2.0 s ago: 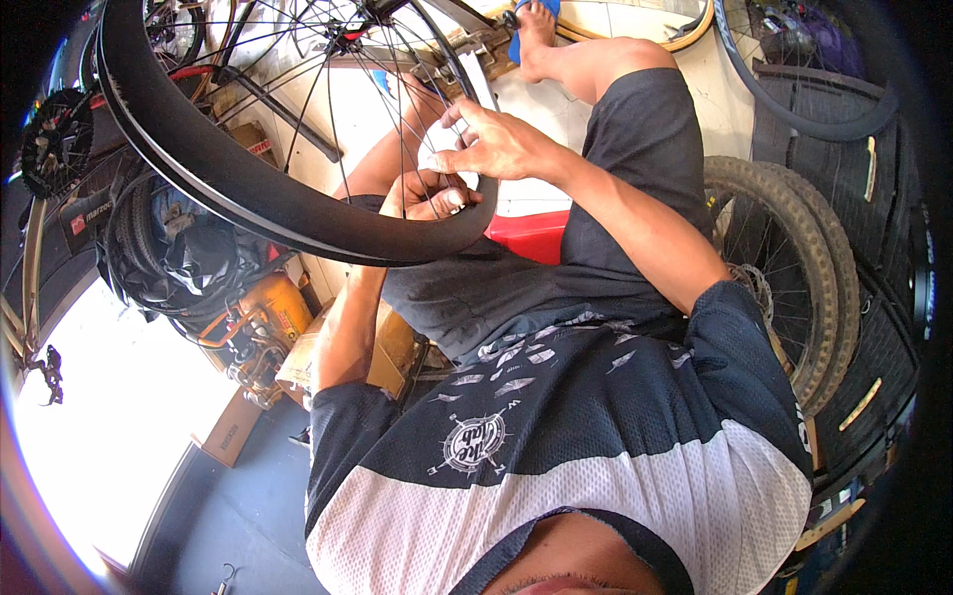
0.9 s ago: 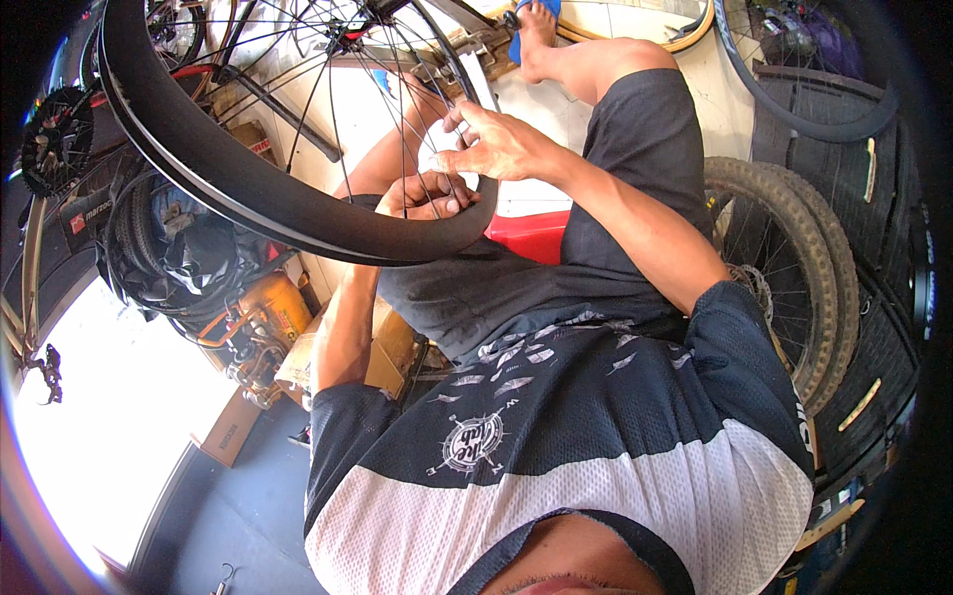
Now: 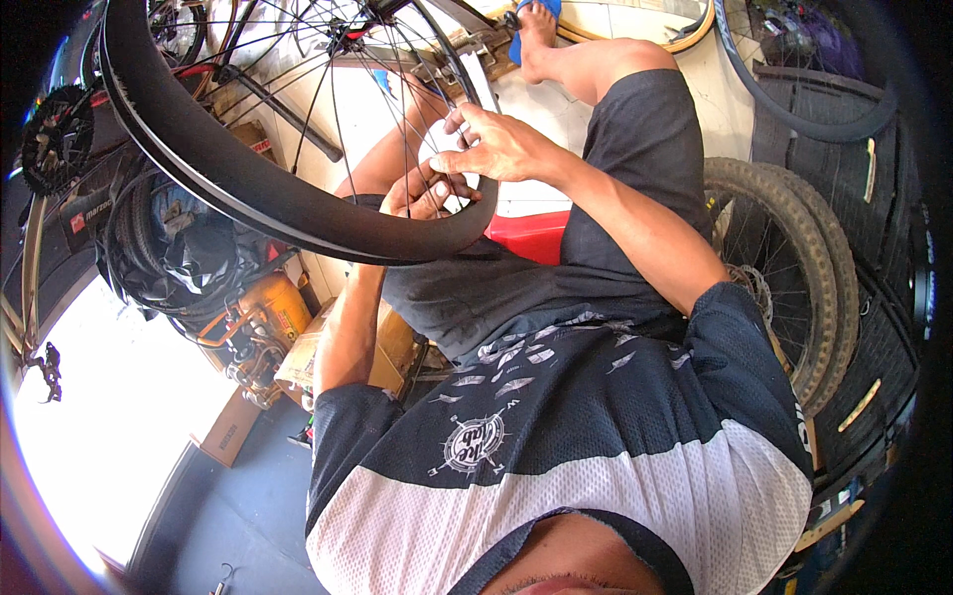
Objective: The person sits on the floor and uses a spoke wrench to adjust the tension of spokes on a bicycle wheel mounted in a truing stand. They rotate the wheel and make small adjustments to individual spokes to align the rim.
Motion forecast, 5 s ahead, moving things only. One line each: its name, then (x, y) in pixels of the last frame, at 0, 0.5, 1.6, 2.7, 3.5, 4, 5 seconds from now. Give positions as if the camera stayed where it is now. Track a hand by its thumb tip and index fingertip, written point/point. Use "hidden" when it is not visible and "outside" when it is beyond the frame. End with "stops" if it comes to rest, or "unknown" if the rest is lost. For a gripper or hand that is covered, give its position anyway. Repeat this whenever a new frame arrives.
left hand: (451, 191)/(459, 192) (459, 199)/(466, 196) (416, 171)/(429, 187) (463, 201)/(468, 192) (461, 194)/(470, 201) (460, 204)/(470, 195) (453, 199)/(465, 191)

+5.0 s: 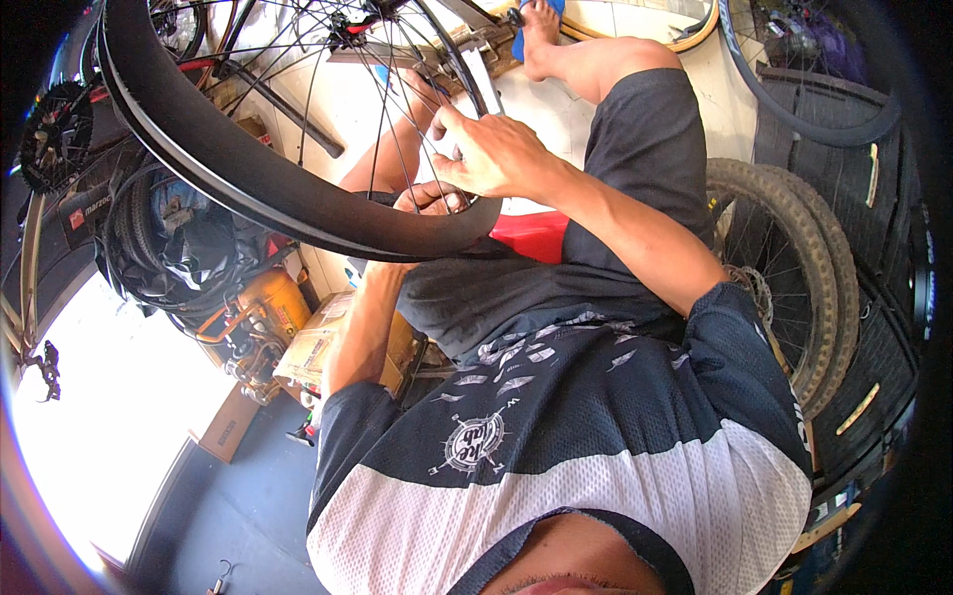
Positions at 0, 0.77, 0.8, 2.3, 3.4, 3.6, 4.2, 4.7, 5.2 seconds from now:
left hand: (452, 198)/(464, 191) (427, 196)/(443, 199) (430, 193)/(446, 195) (444, 185)/(451, 201) (440, 193)/(448, 209) (442, 205)/(449, 216) (415, 172)/(430, 192) (450, 199)/(464, 191) (455, 205)/(466, 197)

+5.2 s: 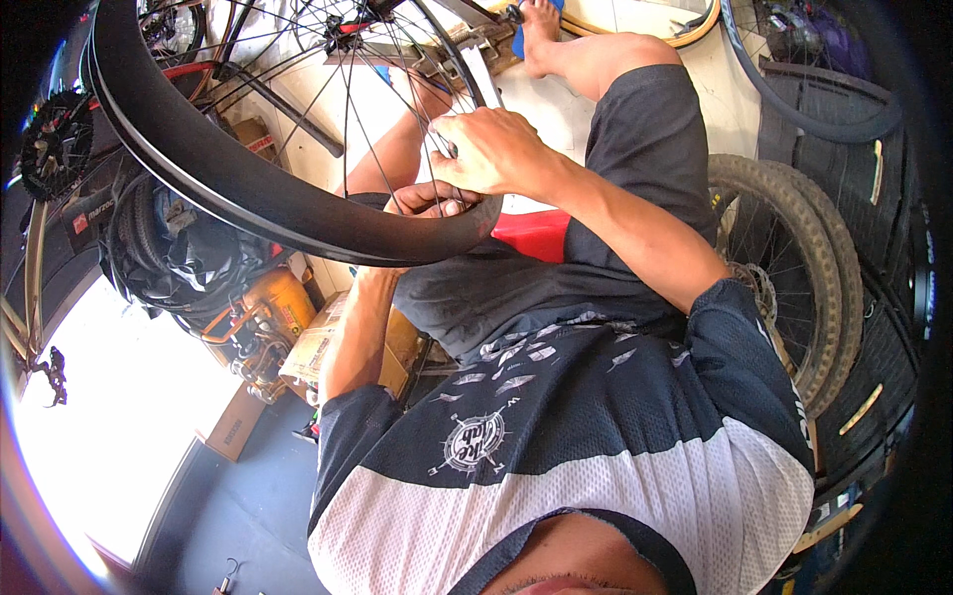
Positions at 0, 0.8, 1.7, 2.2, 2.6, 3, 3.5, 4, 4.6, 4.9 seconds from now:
left hand: (455, 207)/(466, 198) (450, 204)/(461, 198) (448, 142)/(458, 140) (452, 136)/(463, 138) (454, 136)/(461, 144) stops
right hand: (433, 159)/(461, 147) (430, 165)/(458, 147) (488, 150)/(492, 147) (483, 168)/(488, 160) (483, 171)/(487, 164) (478, 173)/(480, 166) (465, 178)/(470, 158) (475, 164)/(479, 151) (473, 164)/(469, 146) (467, 155)/(463, 142)

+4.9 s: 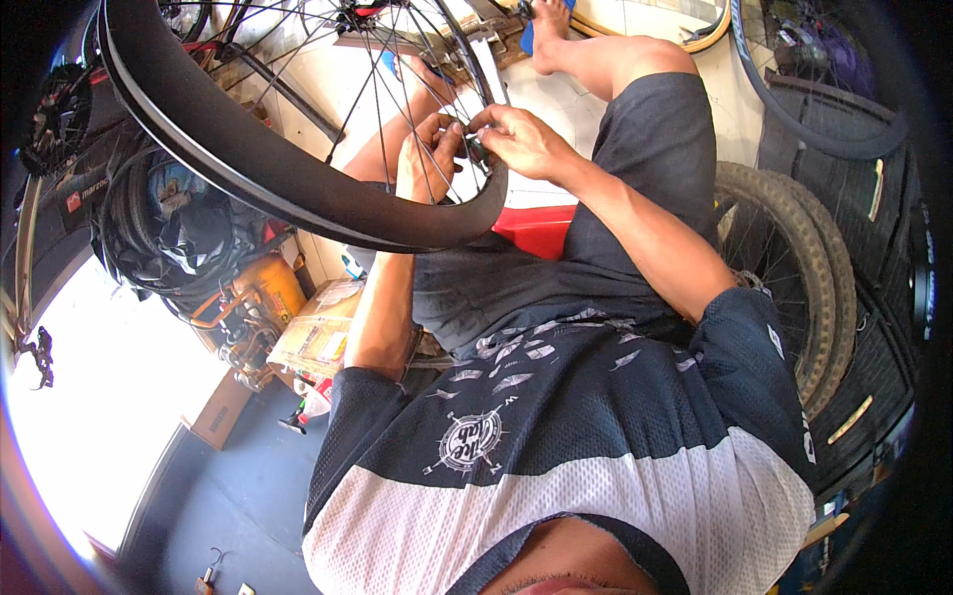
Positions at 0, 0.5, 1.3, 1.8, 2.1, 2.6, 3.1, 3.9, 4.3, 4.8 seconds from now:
right hand: (472, 145)/(469, 132) (478, 147)/(477, 132) (475, 142)/(479, 136) (471, 149)/(492, 162) (480, 126)/(496, 139) (473, 145)/(483, 157) (468, 153)/(478, 165) (461, 170)/(461, 158) (470, 165)/(468, 152) (469, 162)/(467, 147)

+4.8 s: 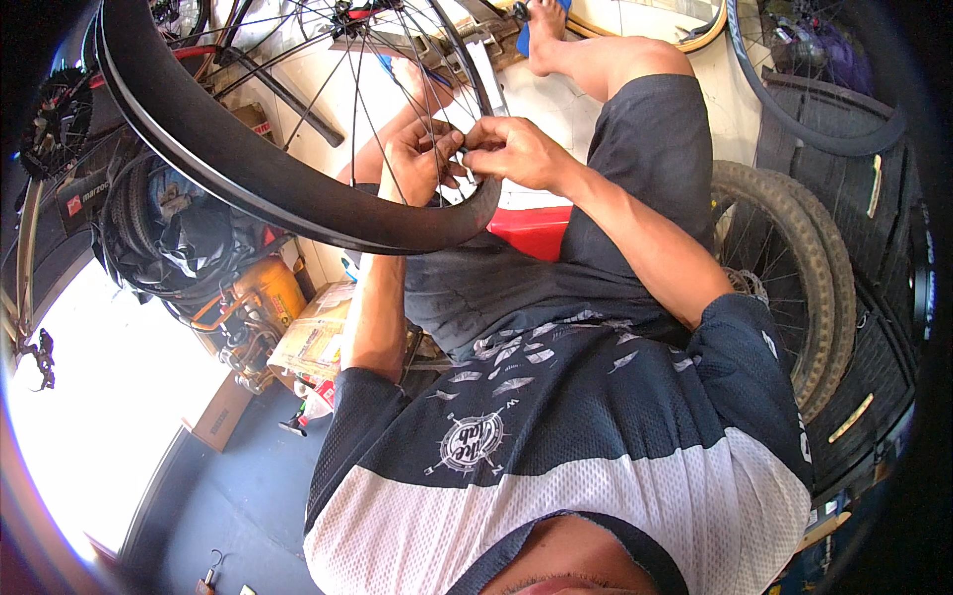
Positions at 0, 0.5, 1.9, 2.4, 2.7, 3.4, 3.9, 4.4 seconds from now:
left hand: (457, 132)/(457, 136) (457, 133)/(455, 136) (459, 131)/(457, 135) (461, 132)/(459, 134) (461, 132)/(460, 135) (457, 133)/(453, 135) (444, 148)/(441, 144) (445, 147)/(442, 139)
right hand: (465, 163)/(464, 149) (465, 151)/(467, 147) (473, 153)/(465, 144) (471, 157)/(470, 144) (463, 158)/(468, 145) (471, 138)/(477, 152) (469, 152)/(480, 158) (462, 154)/(466, 161)

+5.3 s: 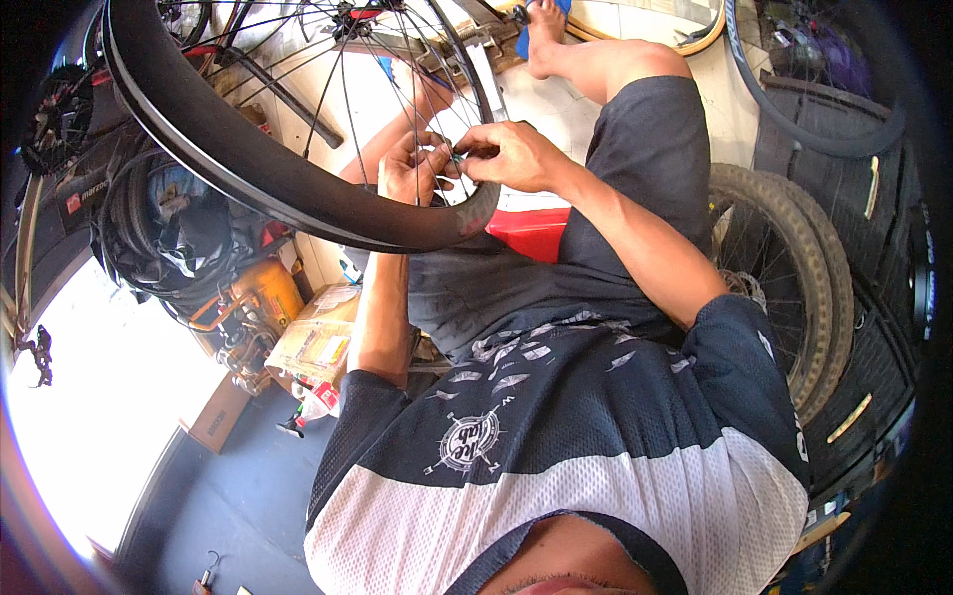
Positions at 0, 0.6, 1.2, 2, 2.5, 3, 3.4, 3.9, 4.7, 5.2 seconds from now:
black deep-rim bicycle wheel: (311, 95) (309, 98) (309, 100) (307, 104) (329, 76) (319, 35) (315, 12) outside outside outside
small dark spoke wrench: (460, 158) (460, 162) (460, 161) (459, 166) (520, 106) (612, 88) (603, 112) (688, 140) hidden hidden
left hand: (445, 144)/(443, 145) (445, 143)/(442, 144) (446, 143)/(442, 143) (448, 146)/(444, 152) (416, 138)/(417, 132) (423, 144)/(350, 124) (408, 117)/(357, 93) (402, 32)/(340, 15) (266, 66)/(237, 53) outside
right hand: (464, 171)/(463, 149) (462, 162)/(460, 145) (460, 156)/(460, 143) (467, 165)/(467, 154) (518, 99)/(511, 95) (614, 90)/(593, 57) (590, 81)/(580, 79) (685, 109)/(674, 102) unknown

